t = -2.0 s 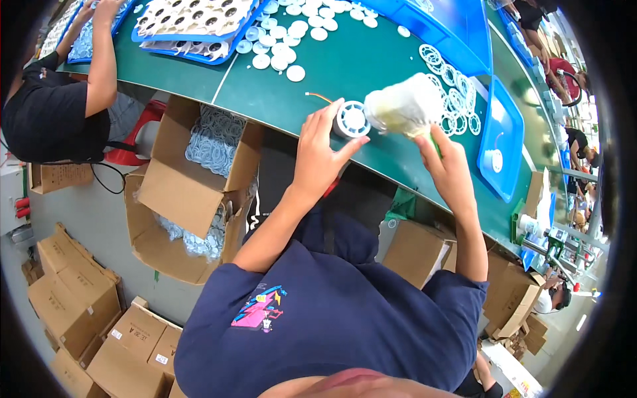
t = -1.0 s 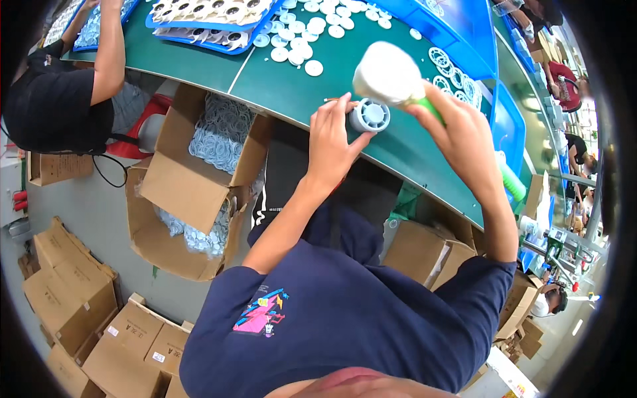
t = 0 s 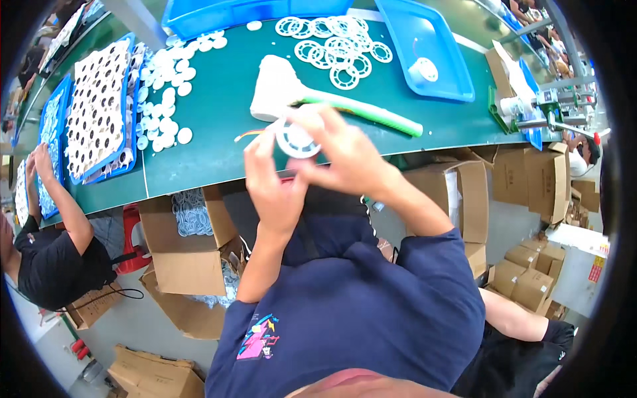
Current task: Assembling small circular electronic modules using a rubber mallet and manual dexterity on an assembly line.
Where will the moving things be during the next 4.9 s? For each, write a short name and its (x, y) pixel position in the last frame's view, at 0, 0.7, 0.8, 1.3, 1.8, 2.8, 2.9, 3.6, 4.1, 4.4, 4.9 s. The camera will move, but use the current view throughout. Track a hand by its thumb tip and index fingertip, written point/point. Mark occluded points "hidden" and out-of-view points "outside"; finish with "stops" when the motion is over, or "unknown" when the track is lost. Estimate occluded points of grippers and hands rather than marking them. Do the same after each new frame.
round pale blue module with orange wire: (298, 136) (425, 73) stops
large blue plastic bin: (254, 10) (254, 10) (254, 10) (254, 10) (254, 10) (254, 10) (254, 10) (254, 10) (254, 10) (254, 10) outside
round pale blue module with orange wire: hidden hidden hidden outside outside outside outside outside (257, 48) (235, 68) (243, 66)
left hand: (308, 155)/(274, 126) (204, 157)/(185, 149) (205, 151)/(180, 140) (231, 153)/(213, 138) (232, 151)/(215, 136) (223, 146)/(208, 131) (239, 144)/(221, 126) (251, 130)/(209, 120) (254, 100)/(215, 76) (250, 97)/(216, 75) (196, 22)/(173, 13)
right hand: (297, 162)/(296, 107) (450, 77)/(462, 70) (425, 68)/(433, 58) (280, 28)/(280, 7) outside (209, 85)/(214, 70) (222, 57)/(229, 43) outside (264, 63)/(258, 42) (244, 80)/(236, 63) outside

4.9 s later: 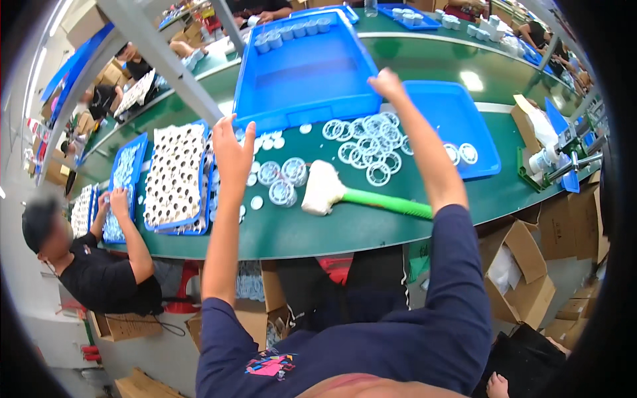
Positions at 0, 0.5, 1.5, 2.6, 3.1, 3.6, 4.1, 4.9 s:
large blue plastic bin: (304, 72) (291, 73) (289, 69) (293, 80) stops
bunch of three pale blue modules: hidden hidden hidden (294, 99) (311, 90) (323, 134) (366, 250) (314, 134)
bunch of pale blue modules with wires: hidden hidden (254, 107) (260, 106) (265, 102) (262, 104) (261, 105) (246, 88)
left hand: (247, 130)/(228, 119) (226, 112)/(220, 101) (226, 110)/(226, 98) (270, 111)/(251, 105) (273, 110)/(259, 100) (270, 109)/(257, 104) (261, 104)/(260, 99) (242, 90)/(243, 71)
right hand: (365, 79)/(374, 75) (356, 81)/(364, 79) (361, 77)/(372, 77) (294, 104)/(294, 95) (313, 87)/(311, 80) (342, 145)/(332, 129) (382, 261)/(378, 239) (333, 143)/(323, 128)

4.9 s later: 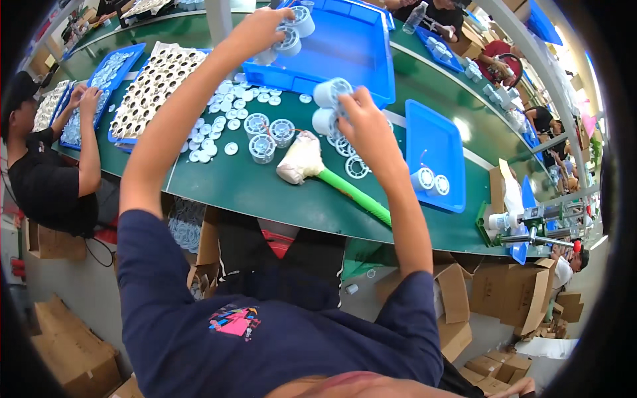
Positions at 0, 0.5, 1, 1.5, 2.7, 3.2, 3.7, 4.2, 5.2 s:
bunch of three pale blue modules: (330, 106) (277, 109) (284, 110) stops
bunch of pale blue modules with wires: (287, 36) (235, 171) (227, 174) (230, 170) (224, 166) stops
round pale blue module with orange wire: hidden hidden hidden (260, 193) (271, 185) (275, 183) (293, 190) (299, 192) (308, 192)
small white plastic disc: hidden hidden hidden hidden hidden hidden (277, 116) (302, 191) (311, 189)
left hand: (281, 36)/(292, 20) (221, 183)/(230, 166) (221, 184)/(227, 163) (214, 184)/(211, 176) (211, 219)/(198, 208) (291, 199)/(260, 174) (298, 205)/(288, 179) (304, 207)/(295, 178) (312, 207)/(295, 182)
right hand: (344, 123)/(343, 105) (291, 116)/(280, 104) (245, 178)/(226, 156) (260, 210)/(263, 180) (356, 183)/(357, 156) (229, 107)/(228, 102) (273, 123)/(279, 113) (305, 190)/(302, 184) (317, 175)/(327, 166)

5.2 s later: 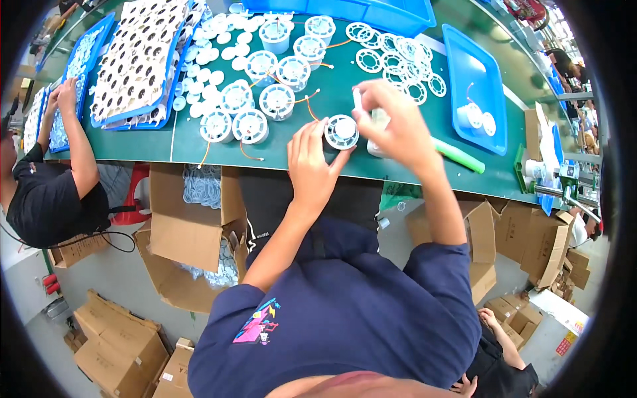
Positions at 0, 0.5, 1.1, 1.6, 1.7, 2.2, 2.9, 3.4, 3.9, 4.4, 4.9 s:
mallet with green handle and wrapped white head: (430, 144) (430, 144) (430, 144) (430, 144) (430, 144) (405, 131) (401, 155) (368, 128) (405, 96) (387, 107) (387, 107)
round pale blue module with orange wire: (341, 132) (344, 131) (343, 128) (345, 130) (346, 130) (344, 130) (344, 128) (339, 137) (349, 130) (345, 132) (483, 70)
white slotted plastic ring: (358, 102) (342, 128) (343, 126) (345, 129) (345, 129) (345, 128) (346, 127) (348, 128) (351, 129) (348, 130) (484, 70)
left hand: (347, 149)/(325, 121) (346, 147)/(327, 121) (345, 141)/(329, 125) (349, 140)/(329, 120) (355, 144)/(332, 119) (357, 146)/(330, 115) (352, 147)/(331, 116) (355, 149)/(328, 114) (358, 147)/(338, 117) (313, 154)/(277, 129) (308, 136)/(263, 114)
right hand: (355, 113)/(366, 101) (337, 148)/(346, 119) (328, 137)/(356, 112) (333, 137)/(359, 117) (348, 135)/(370, 112) (410, 143)/(415, 119) (416, 178)/(416, 162) (377, 149)/(375, 118) (408, 114)/(413, 106) (345, 151)/(347, 113) (467, 72)/(483, 59)

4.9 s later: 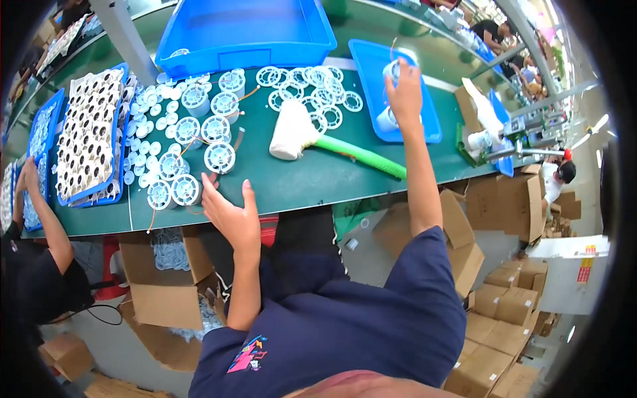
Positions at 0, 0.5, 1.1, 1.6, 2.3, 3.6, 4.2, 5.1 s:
round pale blue module with orange wire: (219, 157) (250, 158) (270, 166) (270, 173) (266, 178) (261, 192) (264, 188) (271, 185)
round pale blue module with orange wire: (395, 72) (377, 86) stops
white slotted plastic ring: (397, 71) (381, 84) stops
white slotted plastic ring: hidden hidden hidden hidden (327, 117) (327, 117) (343, 166) (280, 190)
few small white plastic discs: hidden hidden hidden (213, 74) (312, 156) (309, 164) stops
left hand: (244, 184)/(200, 174) (268, 171)/(229, 149) (285, 178)/(264, 155) (283, 186)/(261, 157) (278, 189)/(267, 161) (274, 206)/(262, 171) (282, 201)/(259, 166) (283, 195)/(258, 172)
right hand: (382, 79)/(395, 61) (315, 83)/(320, 66) (158, 108)/(164, 92) (202, 67)/(195, 77) (306, 151)/(300, 139) (332, 133)/(338, 124) (352, 164)/(358, 158) (283, 204)/(296, 171)

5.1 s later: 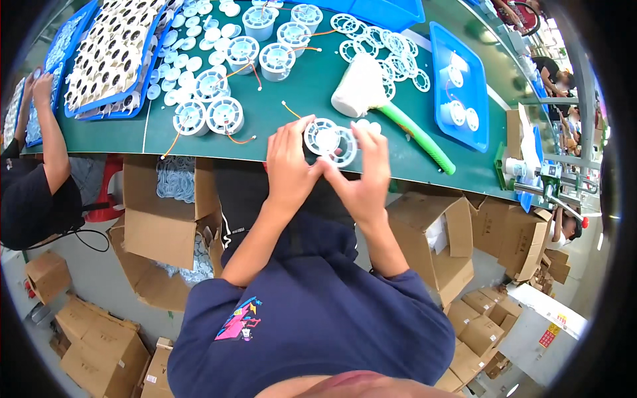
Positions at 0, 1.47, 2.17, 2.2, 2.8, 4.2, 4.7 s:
mallet with green handle and wrapped white head: (376, 99) (379, 100) (405, 93) (393, 106) (376, 174) (429, 145) (429, 145)
round pale blue module with orange wire: (321, 137) (325, 134) (327, 134) (328, 134) (325, 128) (357, 150) (486, 87)
white slotted plastic ring: (338, 146) (325, 134) (327, 133) (327, 135) (321, 128) (359, 152) (489, 86)
left hand: (329, 152)/(311, 119) (342, 152)/(312, 121) (343, 149)/(314, 120) (343, 150)/(315, 120) (329, 148)/(306, 107) (351, 164)/(339, 130) (259, 141)/(211, 125)
right hand: (328, 161)/(356, 131) (400, 122)/(409, 108) (408, 135)/(409, 135) (407, 144)/(408, 143) (392, 199)/(404, 168) (347, 165)/(362, 120) (473, 81)/(489, 77)

